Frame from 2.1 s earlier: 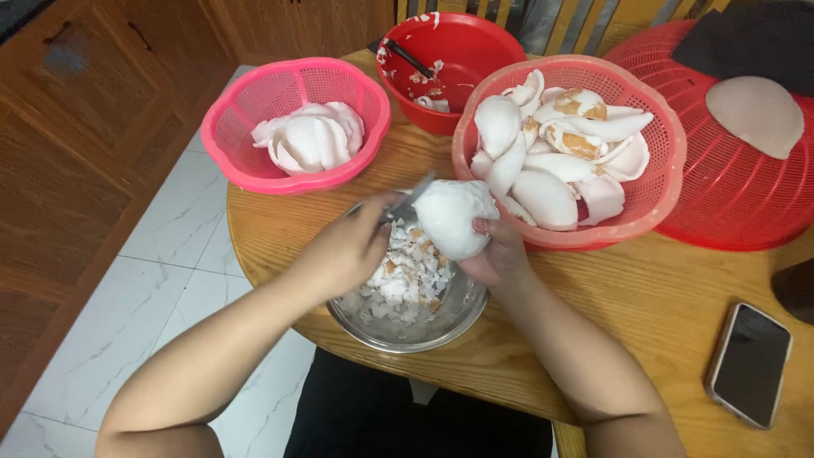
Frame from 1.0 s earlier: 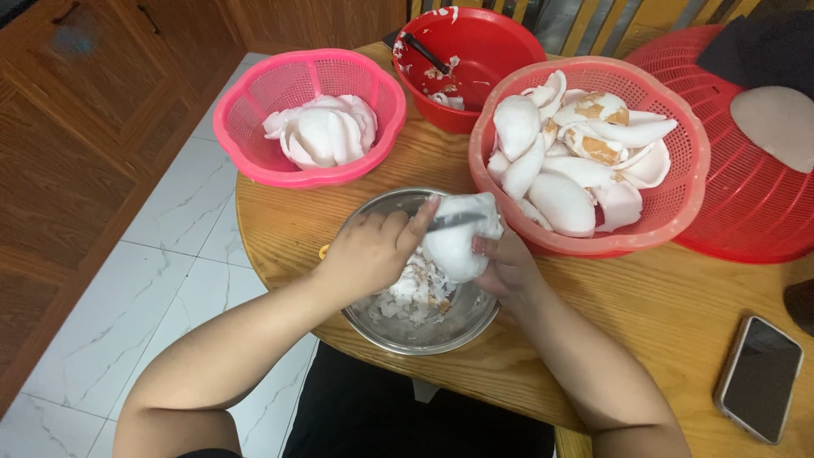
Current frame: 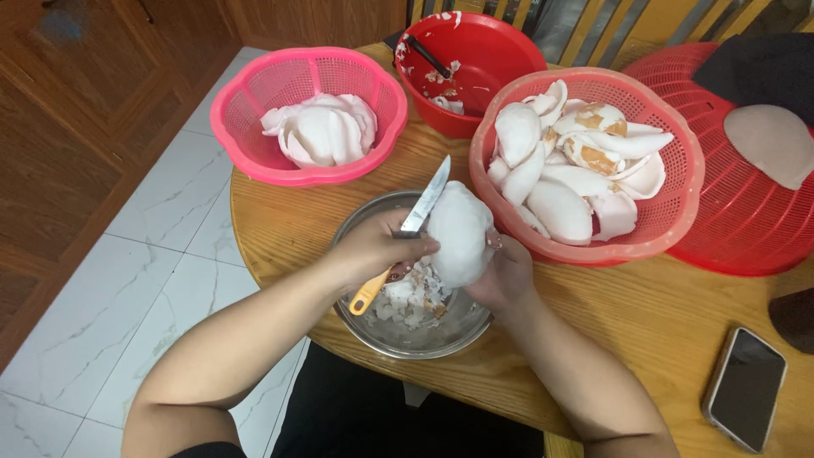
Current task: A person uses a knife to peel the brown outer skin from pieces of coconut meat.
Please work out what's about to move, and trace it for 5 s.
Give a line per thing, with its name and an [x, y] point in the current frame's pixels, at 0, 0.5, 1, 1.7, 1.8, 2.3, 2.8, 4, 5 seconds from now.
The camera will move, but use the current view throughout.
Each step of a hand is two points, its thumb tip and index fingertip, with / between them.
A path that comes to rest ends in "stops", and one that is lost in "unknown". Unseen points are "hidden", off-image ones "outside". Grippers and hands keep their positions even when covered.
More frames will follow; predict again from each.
knife with orange handle: [406, 234] [407, 230] [423, 228] [419, 237] [419, 233] [400, 224] [419, 263] [414, 248] [281, 269]
rounded white coconut piece: [460, 234] [459, 247] [455, 228] [452, 242] [452, 243] [449, 250] [434, 264] [436, 265] [449, 271]
left hand: [435, 244]/[430, 240] [435, 248]/[421, 251] [411, 237]/[426, 188] [403, 243]/[428, 195] [404, 240]/[429, 191] [387, 240]/[390, 218] [401, 265]/[408, 255] [391, 253]/[398, 242] [362, 243]/[362, 226]
right hand: [480, 233]/[467, 217] [447, 270]/[441, 232] [453, 228]/[438, 208] [455, 249]/[432, 228] [457, 251]/[431, 228] [444, 273]/[435, 247] [431, 255]/[422, 231] [440, 255]/[424, 228] [435, 243]/[425, 238]

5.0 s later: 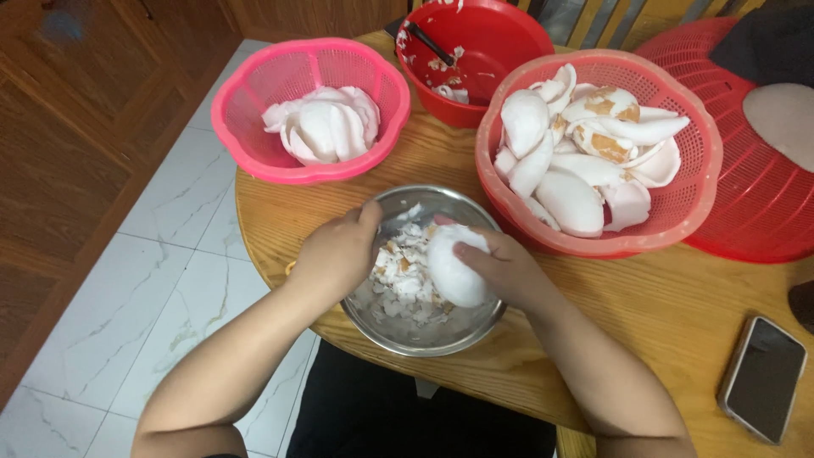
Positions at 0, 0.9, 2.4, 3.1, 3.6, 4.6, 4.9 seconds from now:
knife with orange handle: [291, 268] hidden [545, 298] [550, 295] [547, 297] [542, 291] [577, 312]
rounded white coconut piece: [458, 265] [316, 141] stops
curved white coconut piece: [524, 118] [524, 118] [524, 118] [524, 118] [524, 118] [606, 127] [670, 226]
steel bowl of peelings: [422, 270] [416, 267] [546, 336] stops
left hand: [371, 241]/[371, 223] [368, 219]/[375, 212] [533, 287]/[528, 291] [535, 281]/[535, 287] [533, 282]/[535, 290] [533, 288]/[535, 287] [571, 318]/[594, 316]
right hand: [446, 241]/[435, 235] [446, 213]/[448, 173] [660, 209]/[664, 186] [594, 221]/[612, 181] [594, 225]/[615, 178] [658, 119]/[660, 88] [681, 220]/[693, 199]

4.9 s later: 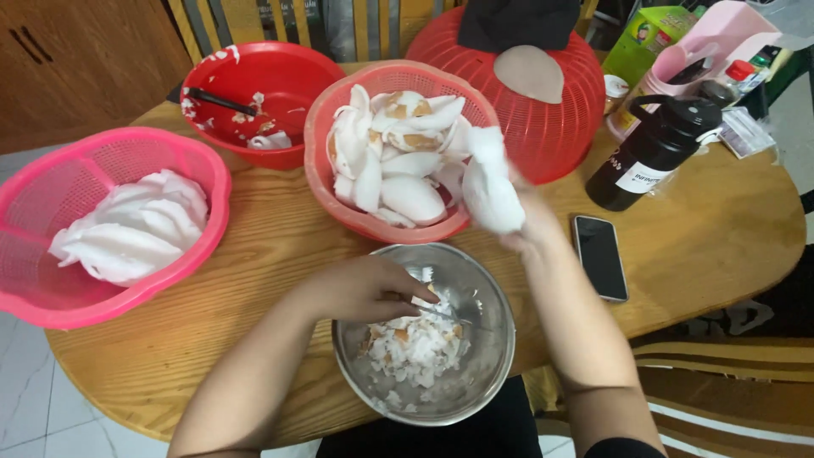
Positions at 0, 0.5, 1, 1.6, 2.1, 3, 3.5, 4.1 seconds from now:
knife with orange handle: [422, 307] [412, 253] [381, 232] [379, 229] [412, 263] [415, 265] [417, 265] [405, 248]
curved white coconut piece: [491, 184] [450, 281] [432, 250] [427, 222] [430, 233] [435, 244] [430, 245] [439, 237]
left hand: [419, 316]/[438, 302] [442, 297]/[441, 255] [416, 268]/[410, 245] [373, 239]/[383, 190] [422, 275]/[426, 201] [414, 269]/[429, 218] [410, 271]/[424, 229] [410, 265]/[428, 238]
right hand: [478, 181]/[481, 160] [438, 249]/[421, 247] [433, 301]/[410, 248] [421, 255]/[420, 234] [432, 265]/[424, 244] [433, 275]/[430, 259] [432, 278]/[428, 258] [432, 270]/[430, 254]

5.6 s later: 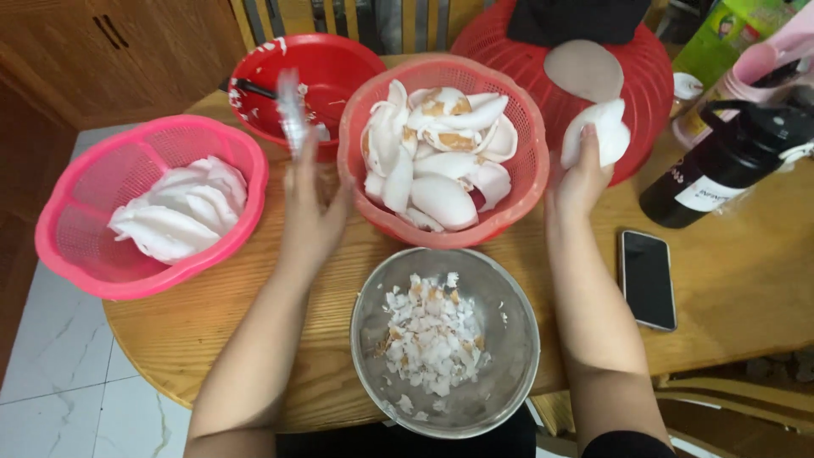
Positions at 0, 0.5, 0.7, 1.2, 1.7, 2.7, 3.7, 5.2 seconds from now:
knife with orange handle: [294, 125] [305, 128] [300, 118] [313, 137] [276, 82] [245, 54] [241, 37] [279, 104]
curved white coconut piece: [596, 134] [571, 132] [567, 131] [564, 131] [558, 136] [556, 132] [557, 127] [521, 140]
salmon-pink colander of coconut pieces: [444, 149] [435, 145] [432, 145] [431, 145] [429, 147] [429, 147] [429, 147] [389, 146]
red plastic basin with peeler: [307, 94] [307, 94] [307, 94] [307, 94] [298, 88] [317, 64] [322, 55] [345, 55]
left hand: [355, 185]/[315, 132] [361, 176]/[317, 129] [355, 175]/[312, 124] [353, 168]/[302, 120] [285, 116]/[233, 73] [273, 88]/[241, 62] [271, 79]/[230, 33] [305, 138]/[249, 59]
right hand: [591, 117]/[601, 123] [563, 124]/[573, 128] [558, 124]/[568, 127] [555, 122]/[564, 125] [555, 126]/[562, 130] [555, 123]/[562, 127] [551, 124]/[558, 117] [514, 141]/[517, 132]

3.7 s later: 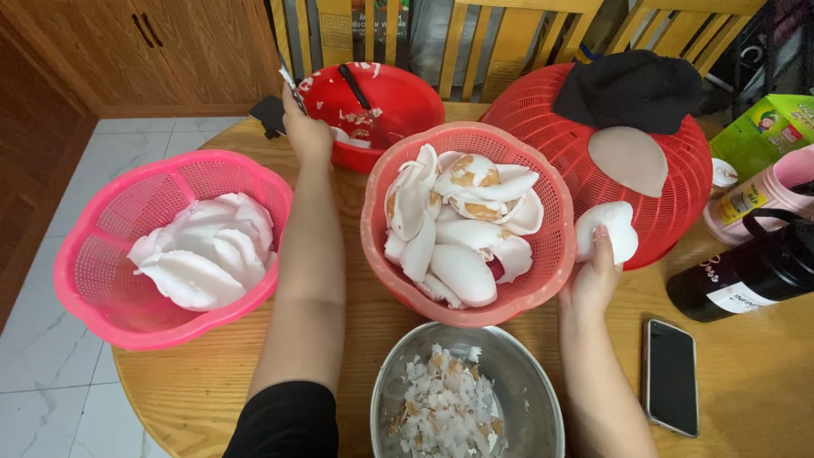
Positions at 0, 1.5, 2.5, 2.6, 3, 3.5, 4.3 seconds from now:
knife with orange handle: [293, 89] [341, 204] [395, 431] [383, 434] [525, 426] [496, 394] [497, 405]
curved white coconut piece: [607, 232] [568, 238] [664, 278] [612, 310] [554, 388] [553, 350] [536, 351]
salmon-pink colander of coconut pieces: [468, 224] [433, 231] [426, 234] stops
red plastic basin with peeler: [369, 112] [394, 124] stops
left hand: [316, 132]/[282, 84] [362, 237]/[319, 159] outside/[421, 388] outside/[417, 364] [529, 432]/[556, 351] [493, 414]/[522, 343] [505, 419]/[539, 372]
right hand: [603, 230]/[607, 219] [562, 242]/[564, 227] [651, 288]/[677, 266] [594, 334]/[627, 285] [537, 427]/[545, 418] [537, 385]/[538, 346] [525, 386]/[530, 350]

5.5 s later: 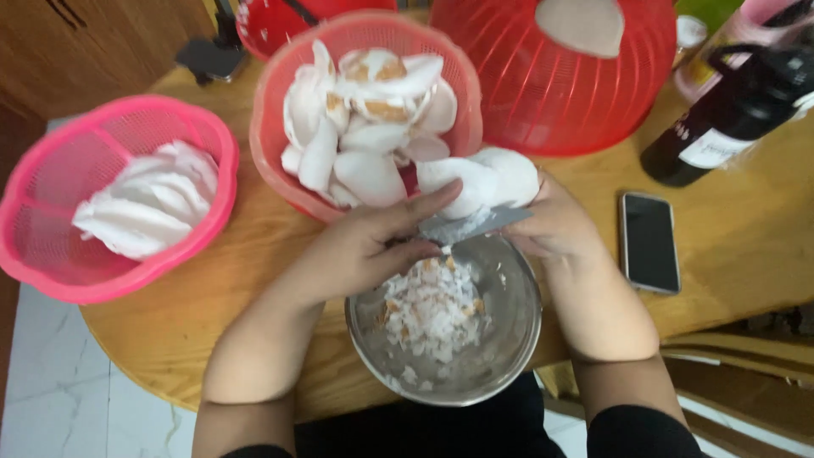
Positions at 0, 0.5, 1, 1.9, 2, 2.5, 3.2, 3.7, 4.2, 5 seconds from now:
knife with orange handle: [430, 230] [419, 227] [407, 206] [414, 218] [412, 220] [414, 221] [411, 227] [409, 218] [440, 263] [459, 187]
curved white coconut piece: [481, 183] [471, 183] [474, 189] [466, 190] [465, 191] [469, 195] [469, 195] [471, 207] [490, 160] [489, 148]
left hand: [437, 251]/[456, 186] [438, 239]/[456, 181] [421, 221]/[435, 165] [417, 235]/[431, 165] [418, 236]/[433, 167] [418, 236]/[436, 174] [419, 237]/[442, 180] [416, 229]/[435, 192] [410, 270]/[455, 254] [446, 204]/[493, 136]
right hand: [470, 230]/[468, 176] [473, 230]/[471, 177] [458, 221]/[458, 179] [460, 230]/[450, 175] [461, 229]/[452, 177] [470, 229]/[459, 183] [463, 234]/[454, 190] [469, 243]/[467, 213] [488, 183]/[487, 149] [484, 199]/[487, 174]

